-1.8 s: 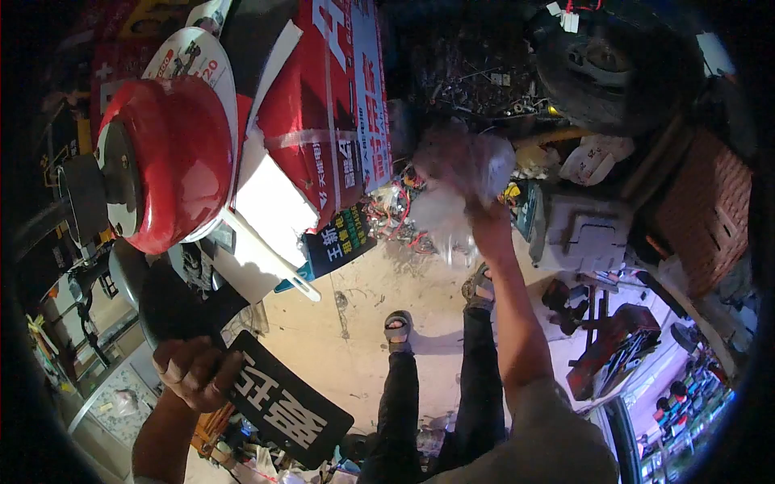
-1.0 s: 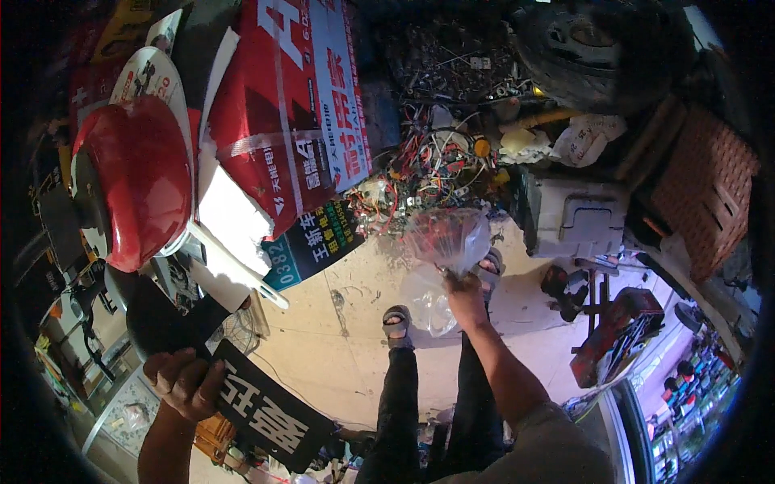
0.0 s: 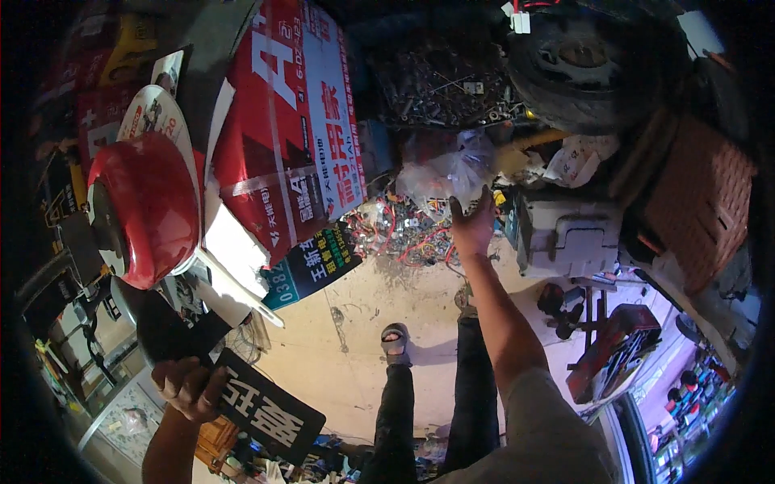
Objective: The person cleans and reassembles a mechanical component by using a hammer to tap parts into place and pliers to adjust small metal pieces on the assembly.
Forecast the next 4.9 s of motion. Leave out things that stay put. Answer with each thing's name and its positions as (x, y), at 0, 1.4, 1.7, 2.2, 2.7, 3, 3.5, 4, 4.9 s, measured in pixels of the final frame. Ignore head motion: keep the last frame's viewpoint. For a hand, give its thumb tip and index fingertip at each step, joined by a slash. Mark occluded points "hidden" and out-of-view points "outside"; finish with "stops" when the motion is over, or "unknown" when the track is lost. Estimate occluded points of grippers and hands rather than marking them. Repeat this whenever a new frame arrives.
black plate with white characters: (266, 408) (273, 375) (193, 309) (474, 482) outside outside outside outside outside
round metal drum brake assembly: hidden (494, 240) outside outside outside outside outside outside (660, 466)
left hand: (228, 383)/(221, 371) (218, 363)/(222, 356) (225, 336)/(215, 328) outside outside outside outside outside (662, 469)/(657, 462)
right hand: (457, 201)/(484, 185) (493, 281)/(507, 229) outside/(526, 464) outside outside outside outside outside (660, 471)/(663, 462)

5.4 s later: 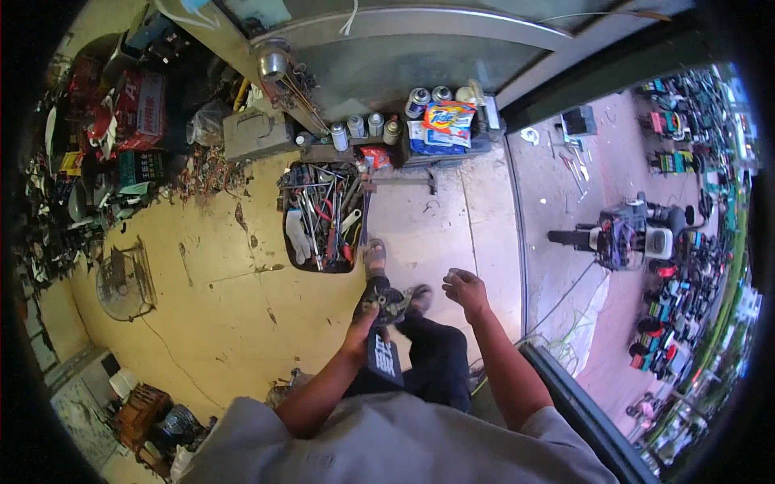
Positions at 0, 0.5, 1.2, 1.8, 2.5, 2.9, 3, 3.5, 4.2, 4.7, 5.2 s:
black plate with white characters: (384, 356) (407, 321) (424, 305) (483, 295) (692, 190) (705, 151) (705, 149) (688, 107) (687, 98) (691, 105) (663, 82)
round metal drum brake assembly: (385, 306) (403, 285) (420, 268) (496, 234) (699, 149) (708, 132) (709, 135) (689, 93) (690, 94) (691, 98) (654, 62)
claw hammer with wooden handle: (409, 181) (401, 180) (458, 224) (548, 337) (639, 301) (664, 270) (669, 257) (705, 182) (726, 168) (715, 157) (691, 89)
left hand: (375, 306)/(389, 316) (398, 285)/(402, 291) (416, 268)/(416, 274) (494, 229)/(490, 244) (700, 140)/(698, 160) (709, 124)/(705, 137) (709, 124)/(705, 136) (690, 86)/(687, 96) (691, 87)/(688, 96) (692, 92)/(689, 98) (655, 61)/(653, 64)
right hand: (450, 275)/(448, 270) (419, 189)/(418, 192) (463, 213)/(456, 215) (524, 332)/(520, 337) (608, 303)/(605, 305) (635, 272)/(631, 274) (642, 262)/(638, 266) (680, 189)/(678, 192) (706, 164)/(702, 166) (699, 162)/(697, 164) (680, 102)/(679, 103)

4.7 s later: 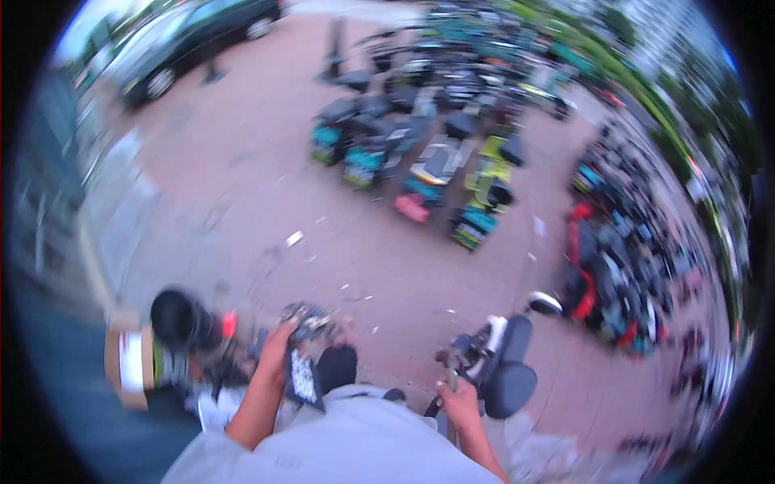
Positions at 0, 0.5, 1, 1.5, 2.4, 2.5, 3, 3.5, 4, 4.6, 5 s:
black plate with white characters: (303, 378) (285, 307) (297, 297) (312, 302) (317, 304) (313, 306) (297, 302) (301, 306) (300, 307) (299, 305) (295, 301)
round metal drum brake assembly: (308, 322) (257, 284) (277, 292) (291, 302) (296, 305) (292, 307) (280, 307) (281, 312) (281, 316) (279, 313) (276, 309)
claw hammer with wooden handle: (452, 385) (325, 234) (289, 222) (276, 264) (280, 270) stops
wooden block: hidden (241, 328) (241, 328) (241, 328) (247, 316) (250, 303) (262, 299) (261, 300) (259, 299) (257, 289) (257, 287)
left hand: (292, 318)/(306, 329) (256, 282)/(261, 286) (274, 296)/(283, 292) (290, 301)/(291, 304) (296, 303)/(298, 307) (291, 307)/(293, 309) (280, 310)/(283, 304) (282, 314)/(285, 309) (282, 319)/(284, 313) (281, 315)/(284, 310) (276, 312)/(279, 309)
right hand: (440, 385)/(439, 387) (352, 255)/(355, 257) (309, 233)/(313, 233) (287, 266)/(293, 264) (262, 303)/(248, 299) (270, 293)/(257, 288) (290, 275)/(282, 275) (278, 293)/(275, 301) (282, 298)/(269, 296) (273, 295)/(268, 288) (288, 272)/(281, 266)

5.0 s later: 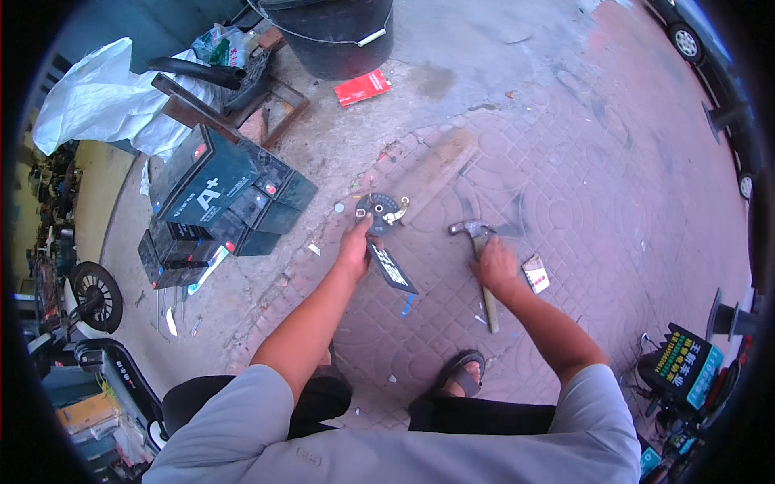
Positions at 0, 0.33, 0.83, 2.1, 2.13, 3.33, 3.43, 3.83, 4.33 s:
black plate with white characters: (390, 267) (392, 260) (399, 257) (395, 258) stops
claw hammer with wooden handle: (482, 264) (482, 267) (474, 259) (410, 220) (409, 224) (422, 213) (416, 207) (408, 212) (416, 206)
left hand: (370, 213)/(377, 220) (366, 202)/(371, 205) (373, 206)/(375, 217) (375, 208)/(377, 210) stops
right hand: (471, 257)/(488, 242) (478, 270)/(490, 258) (472, 261)/(479, 255) (426, 230)/(435, 226) (427, 231)/(436, 228) (426, 219)/(439, 218) (424, 214)/(437, 214) (416, 220)/(430, 219) (423, 212)/(438, 215)

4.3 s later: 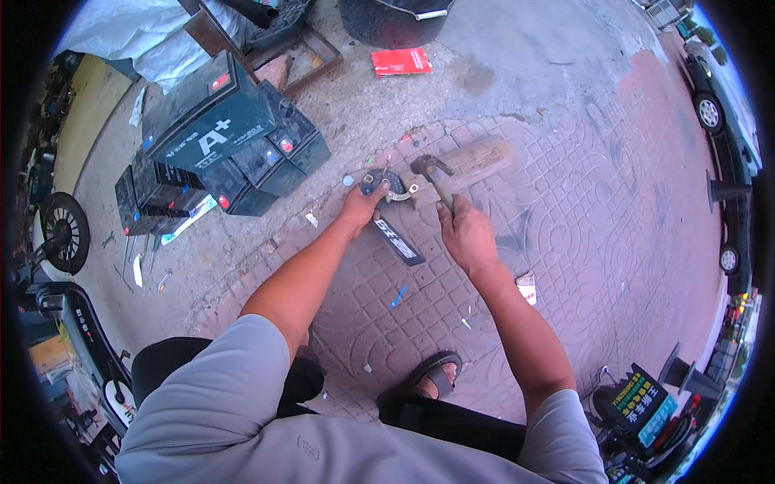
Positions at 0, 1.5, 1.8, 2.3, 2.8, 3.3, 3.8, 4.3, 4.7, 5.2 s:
black plate with white characters: (398, 241) (411, 315) stops
round metal drum brake assembly: (384, 186) (447, 225) (441, 242) (415, 229) (393, 215) (393, 197) (393, 186) stops
claw hammer with wooden handle: (447, 202) (487, 296) (487, 296) (487, 296) (474, 282) (477, 276) (456, 209) (443, 185) (441, 176) (458, 199)
left hand: (389, 184)/(387, 187) (412, 233)/(409, 226) (429, 212)/(451, 220) (410, 209)/(418, 218) (390, 188)/(392, 208) (386, 168)/(386, 185) (390, 157)/(379, 174) stops
right hand: (444, 208)/(457, 214) (442, 230)/(450, 213) (440, 250)/(442, 223) (410, 238)/(424, 222) (456, 245)/(471, 239) (468, 258)/(470, 255) (443, 205)/(453, 189) (432, 194)/(443, 197) (431, 188)/(442, 190) (451, 199)/(461, 198)

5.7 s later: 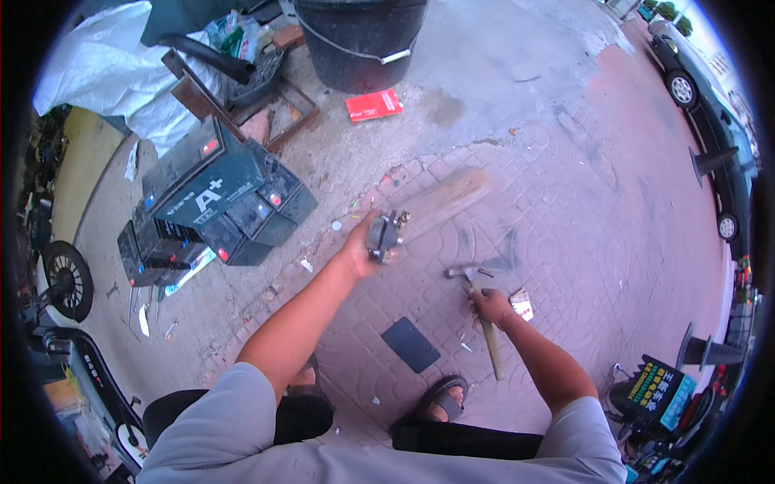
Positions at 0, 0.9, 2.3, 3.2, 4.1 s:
round metal drum brake assembly: (385, 236) (439, 105) (301, 191) (276, 201) (340, 311)
red-handled pliers: hidden hidden (79, 331) (79, 331) (136, 268)
left hand: (380, 209)/(399, 223) (372, 33)/(424, 41) (288, 176)/(289, 154) (245, 223)/(249, 186) (154, 276)/(158, 271)
right hand: (471, 296)/(474, 303) (476, 135)/(453, 26) (354, 215)/(340, 148) (338, 172)/(323, 168) (354, 297)/(357, 298)

